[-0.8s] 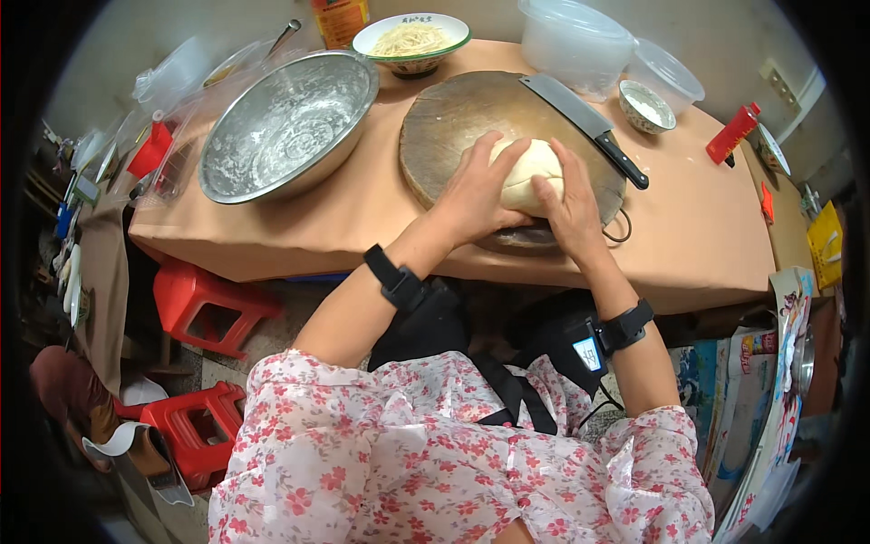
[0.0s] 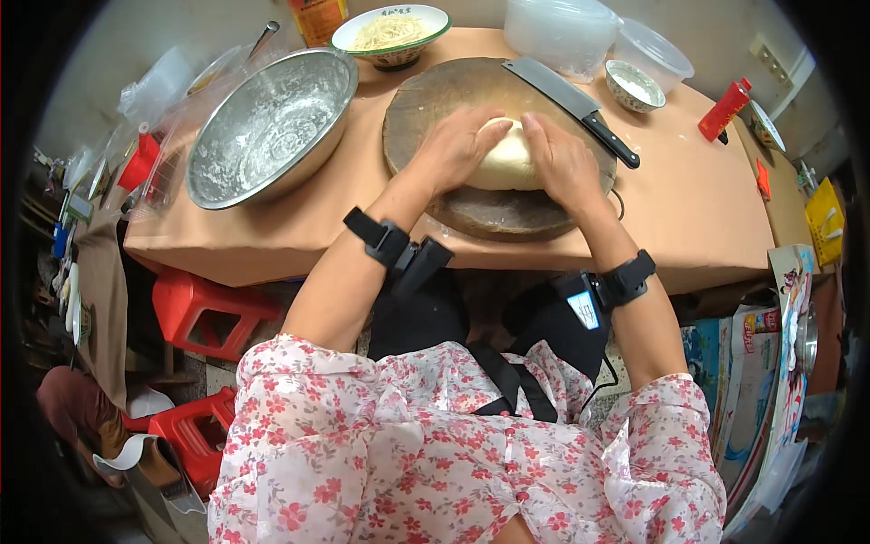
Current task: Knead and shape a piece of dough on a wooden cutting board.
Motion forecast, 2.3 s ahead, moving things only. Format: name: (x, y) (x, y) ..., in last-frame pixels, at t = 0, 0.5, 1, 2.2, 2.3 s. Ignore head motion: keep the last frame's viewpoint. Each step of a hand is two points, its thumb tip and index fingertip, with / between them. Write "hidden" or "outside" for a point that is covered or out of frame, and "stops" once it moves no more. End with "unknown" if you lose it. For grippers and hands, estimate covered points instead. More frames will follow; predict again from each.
left hand: (506, 135)/(499, 115) (511, 136)/(494, 102) (502, 207)/(497, 135) (508, 171)/(491, 129) (509, 169)/(491, 130)
right hand: (526, 126)/(528, 120) (538, 132)/(552, 112) (521, 195)/(538, 142) (523, 173)/(541, 132) (523, 172)/(541, 132)

